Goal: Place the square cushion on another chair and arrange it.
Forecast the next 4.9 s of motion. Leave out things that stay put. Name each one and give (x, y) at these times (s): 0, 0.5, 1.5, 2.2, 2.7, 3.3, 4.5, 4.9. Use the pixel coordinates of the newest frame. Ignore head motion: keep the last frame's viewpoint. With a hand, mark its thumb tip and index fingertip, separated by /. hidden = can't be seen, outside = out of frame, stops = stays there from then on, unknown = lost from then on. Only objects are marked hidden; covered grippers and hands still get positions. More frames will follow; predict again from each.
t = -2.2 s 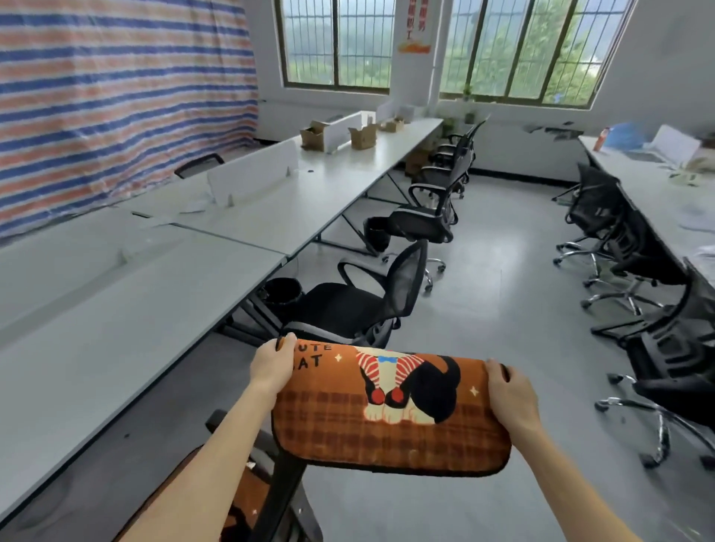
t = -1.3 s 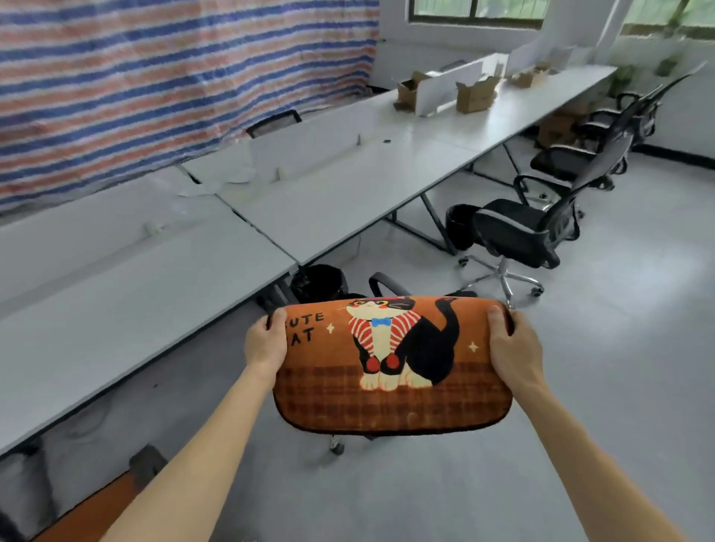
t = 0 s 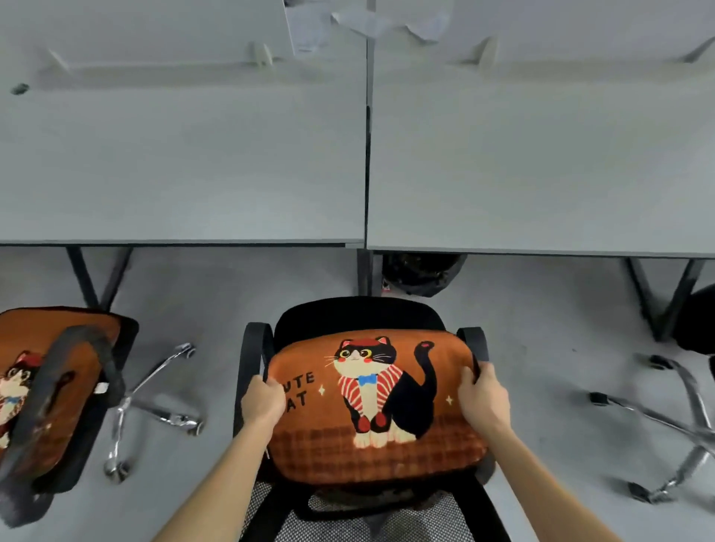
orange square cat cushion: (378, 400) (362, 372) stops
left hand: (267, 376)/(259, 376) (283, 379)/(276, 380) (334, 375)/(327, 350) (328, 320)/(319, 301) (358, 364)/(354, 339) (334, 381)/(322, 356) (298, 398)/(277, 397) (286, 390)/(284, 391)
right hand: (469, 369)/(474, 367) (436, 381)/(446, 375) (417, 374)/(431, 365) (389, 314)/(408, 299) (369, 348)/(388, 324) (391, 369)/(405, 345) (425, 404)/(445, 401) (439, 409)/(443, 412)

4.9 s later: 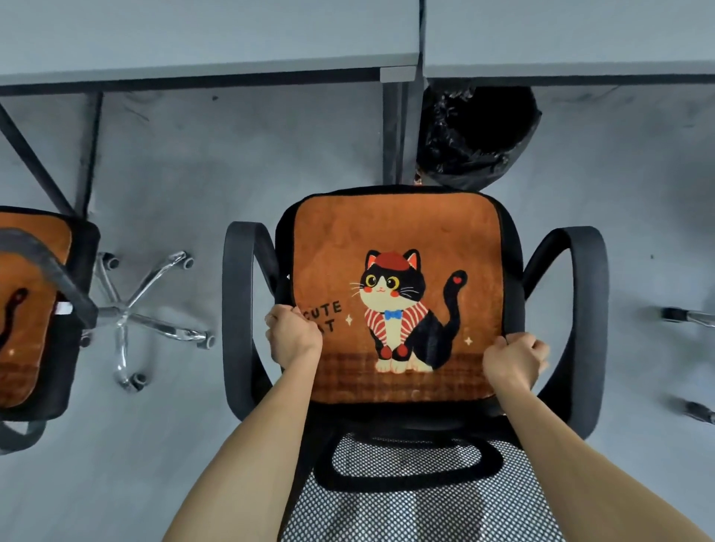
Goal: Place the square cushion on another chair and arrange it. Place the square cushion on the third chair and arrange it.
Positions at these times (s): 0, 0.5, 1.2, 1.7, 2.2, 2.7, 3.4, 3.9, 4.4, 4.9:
orange square cat cushion: (398, 294) (397, 292) (398, 293) (401, 293) (401, 328) (401, 328) (401, 328) hidden hidden hidden
left hand: (294, 315)/(291, 316) (291, 309)/(291, 316) (292, 308)/(293, 318) (311, 335)/(294, 304) (373, 399)/(370, 347) outside unknown
right hand: (505, 340)/(508, 344) (507, 336)/(509, 339) (508, 338)/(512, 340) (499, 348)/(505, 333) (481, 402)/(466, 376) unknown

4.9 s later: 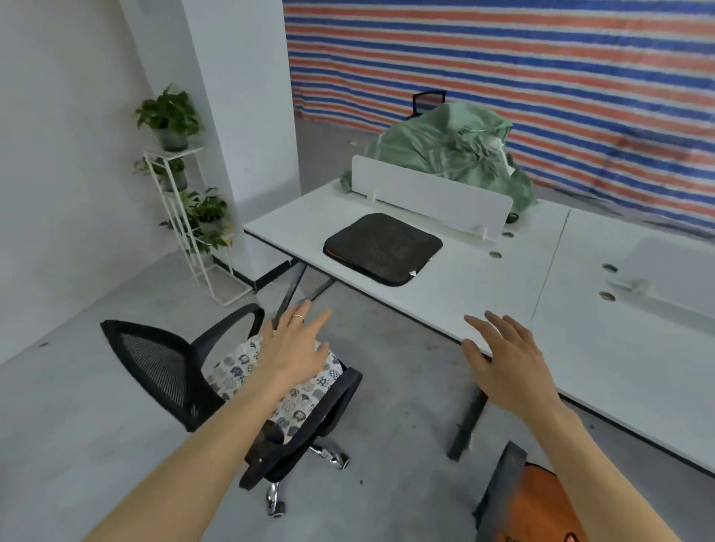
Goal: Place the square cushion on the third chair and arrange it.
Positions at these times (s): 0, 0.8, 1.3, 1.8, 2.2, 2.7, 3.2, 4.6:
orange square cat cushion with dark underside: (382, 247) (382, 247) (382, 247) (379, 249) (380, 246) (429, 227) (442, 297) (517, 299)
left hand: (327, 338)/(326, 304) (407, 289)/(407, 277) (403, 282)/(397, 266) (403, 269)/(396, 265) (400, 269)/(405, 257) (434, 191)/(435, 189) (399, 260)/(397, 261) (495, 225)/(495, 226)
right hand: (468, 341)/(469, 313) (465, 307)/(470, 303) (462, 310)/(478, 302) (460, 308)/(475, 302) (462, 307)/(477, 303) (460, 294)/(475, 305) (483, 312)/(485, 320) (615, 311)/(618, 315)

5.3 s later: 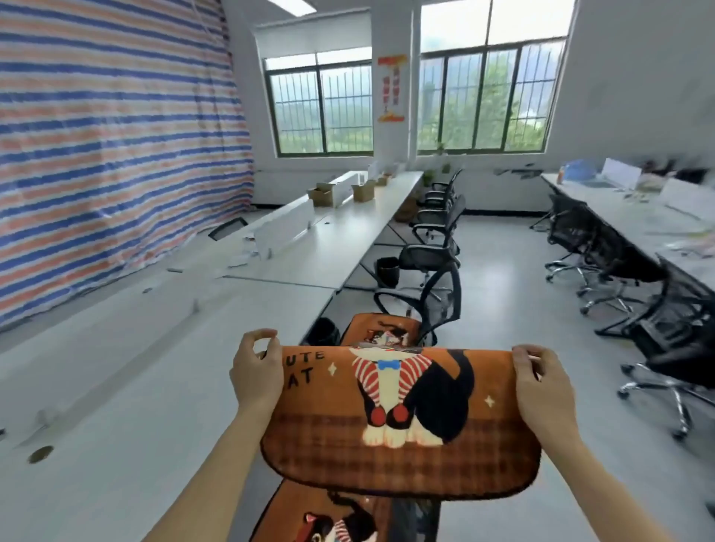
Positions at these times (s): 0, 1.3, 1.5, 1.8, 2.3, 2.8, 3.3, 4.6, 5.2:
orange square cat cushion with dark underside: (398, 411) (541, 251) (537, 245) (536, 211) (518, 184) (509, 170) (484, 170) (433, 214) (424, 234)
left hand: (270, 339)/(274, 333) (469, 242)/(463, 250) (475, 232)/(473, 241) (480, 202)/(478, 213) (474, 180)/(473, 189) (474, 166)/(473, 173) (450, 171)/(451, 175) (422, 224)/(425, 225) (424, 249)/(424, 252)
right hand: (520, 349)/(513, 349) (590, 246)/(597, 263) (583, 244)/(589, 257) (579, 209)/(579, 221) (552, 179)/(552, 187) (539, 168)/(538, 175) (500, 163)/(500, 167) (428, 211)/(428, 215) (425, 231)/(422, 233)

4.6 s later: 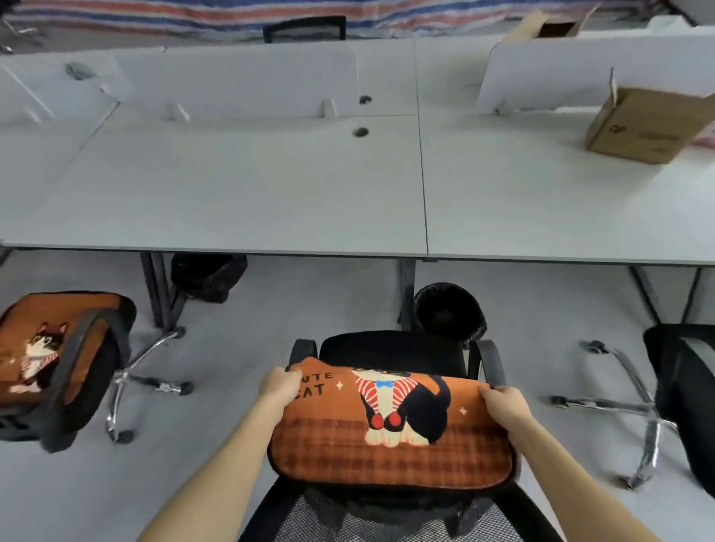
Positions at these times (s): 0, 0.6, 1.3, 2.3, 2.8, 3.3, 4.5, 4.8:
orange square cat cushion with dark underside: (393, 418) (393, 397) (390, 407) (392, 405) (392, 415) (391, 407) stops
left hand: (295, 373)/(294, 387) (319, 404)/(315, 404) (330, 415)/(318, 408) (364, 364)/(352, 342) (378, 409)/(372, 384) (370, 426)/(357, 394) (348, 434)/(335, 408) (332, 435)/(320, 423)
right hand: (483, 390)/(482, 397) (464, 398)/(468, 388) (458, 427)/(468, 421) (416, 350)/(440, 337) (413, 400)/(426, 379) (416, 407)/(442, 390) (436, 434)/(459, 419) (459, 428)/(476, 428)

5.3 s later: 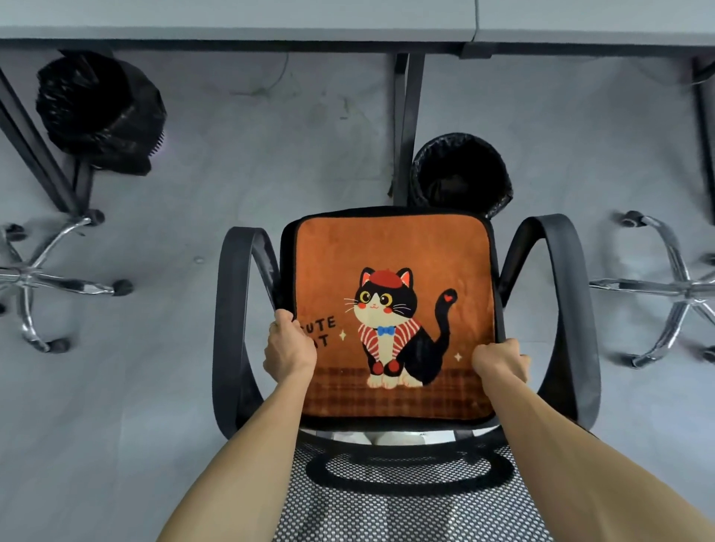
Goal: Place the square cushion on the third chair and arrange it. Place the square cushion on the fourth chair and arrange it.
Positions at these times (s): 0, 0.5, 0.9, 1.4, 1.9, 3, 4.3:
orange square cat cushion with dark underside: (394, 315) (396, 313) (397, 314) (398, 316) (406, 325) (406, 325) hidden
left hand: (291, 323)/(291, 321) (290, 322)/(289, 320) (295, 333)/(288, 318) (349, 332)/(326, 298) (335, 354)/(330, 305) unknown
right hand: (488, 355)/(500, 351) (498, 345)/(504, 343) (492, 351)/(502, 350) (446, 339)/(477, 313) (459, 361)/(462, 331) unknown

